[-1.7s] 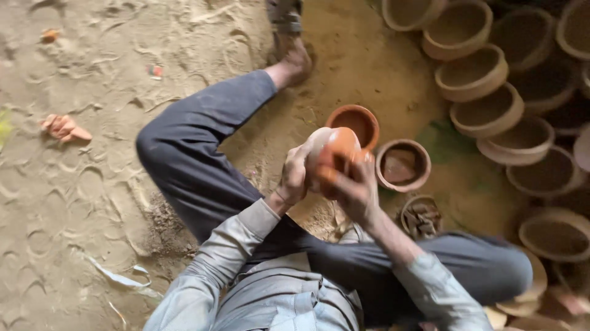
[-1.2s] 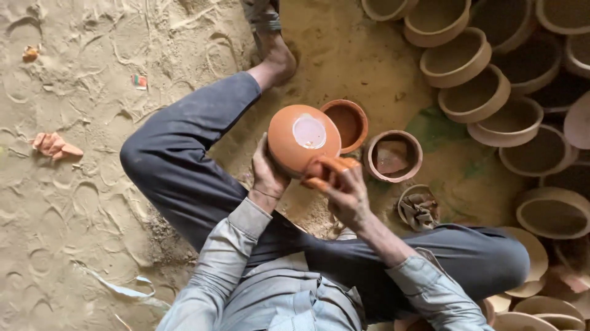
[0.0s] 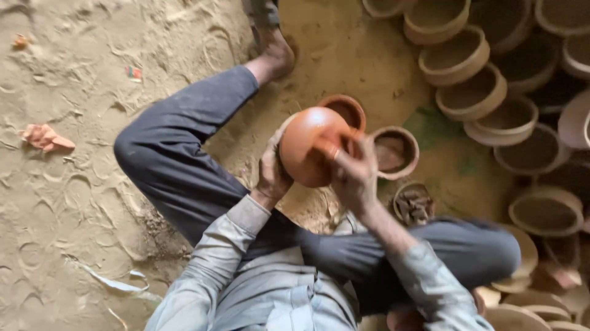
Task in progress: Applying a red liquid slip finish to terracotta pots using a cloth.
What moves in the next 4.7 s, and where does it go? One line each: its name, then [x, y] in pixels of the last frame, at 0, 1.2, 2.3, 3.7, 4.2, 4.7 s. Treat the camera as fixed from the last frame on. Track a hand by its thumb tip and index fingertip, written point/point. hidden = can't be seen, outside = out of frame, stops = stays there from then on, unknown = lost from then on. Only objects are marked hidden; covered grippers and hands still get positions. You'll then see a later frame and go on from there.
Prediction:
terracotta pot with red slip coating: [313, 147] [302, 134] [318, 156] [305, 164] [308, 174] [305, 181]
red slip-soaked cloth: [334, 147] [337, 143] [329, 145] [317, 142] [323, 145] [321, 152]
left hand: [273, 133]/[294, 122] [263, 130]/[282, 120] [286, 143]/[309, 138] [273, 145]/[318, 148] [278, 152]/[314, 177] [284, 140]/[331, 165]
right hand: [334, 156]/[321, 141] [325, 159]/[319, 150] [326, 164]/[321, 151] [318, 156]/[310, 145] [329, 157]/[319, 143] [325, 163]/[314, 150]

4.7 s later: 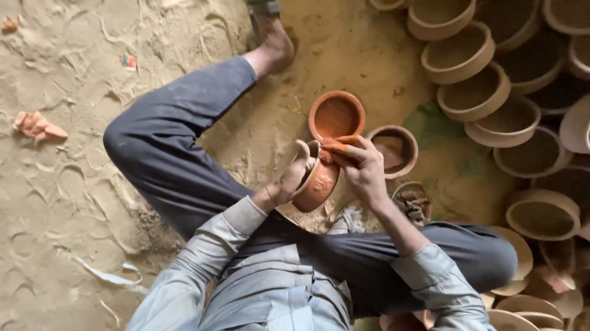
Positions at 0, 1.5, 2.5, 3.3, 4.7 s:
terracotta pot with red slip coating: [313, 177] [308, 175] [305, 179] [315, 173] [379, 152]
red slip-soaked cloth: [332, 150] [327, 153] [323, 159] [340, 146] [426, 128]
left hand: [295, 135]/[341, 163] [289, 141]/[314, 163] [289, 138]/[328, 161] [302, 152]/[329, 171] [386, 194]/[394, 173]
right hand: [336, 161]/[326, 147] [333, 168]/[319, 155] [330, 175]/[315, 162] [339, 154]/[334, 145] [424, 145]/[420, 127]

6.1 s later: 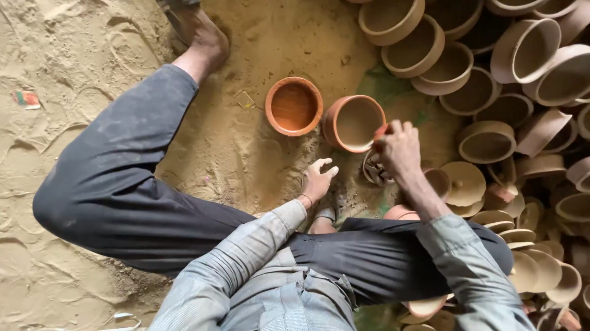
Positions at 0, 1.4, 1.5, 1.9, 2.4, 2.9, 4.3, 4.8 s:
terracotta pot with red slip coating: [355, 123] [355, 123] [355, 123] [339, 129] [358, 134] [407, 198] [485, 233] [485, 233]
red slip-soaked cloth: [382, 135] [370, 151] [359, 161] [387, 128] [354, 104] [407, 143] [452, 120] [451, 127]
pale uncoated clay pot: [413, 46] [413, 46] [413, 46] [413, 46] [413, 46] [413, 46] [466, 71] [392, 81]
left hand: [336, 168]/[329, 159] [345, 169]/[345, 170] [345, 172]/[344, 171] [337, 160]/[341, 148] [339, 158]/[341, 150] [214, 89]/[235, 68] [319, 49]/[312, 50] [357, 68]/[353, 81]
right hand: [382, 144]/[373, 136] [371, 162]/[374, 144] [361, 165]/[362, 148] [378, 143]/[385, 119] [344, 130]/[360, 99] [395, 166]/[413, 140] [438, 147]/[459, 107] [439, 154]/[463, 111]

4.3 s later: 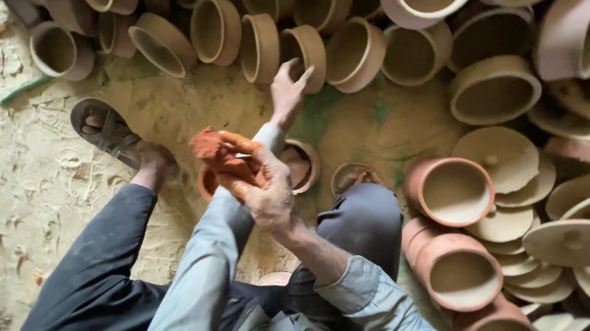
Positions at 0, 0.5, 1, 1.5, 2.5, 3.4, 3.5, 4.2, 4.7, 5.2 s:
red slip-soaked cloth: [221, 154] [214, 164] [272, 119] [242, 120] [238, 142] [222, 161] [224, 166] [245, 161] [231, 181] [215, 196]
pale uncoated clay pot: [303, 58] [263, 109] [215, 208] [226, 218] [231, 220] [243, 226] [244, 233] [266, 200] [262, 197] [258, 195]
left hand: [151, 155]/[160, 153] [204, 135]/[222, 139] [147, 202]/[188, 192] [47, 292]/[98, 254] [156, 269]/[167, 258] [213, 258]/[215, 255] [214, 251]/[218, 251] [240, 207]/[243, 206] [237, 209]/[237, 208] [243, 202]/[243, 205]
right hand: [221, 184]/[225, 138] [220, 190]/[219, 144] [274, 128]/[276, 97] [246, 128]/[243, 100] [239, 148]/[237, 121] [218, 167]/[220, 129] [218, 165]/[216, 135] [244, 169]/[240, 165] [229, 185]/[222, 177] [219, 193]/[209, 195]

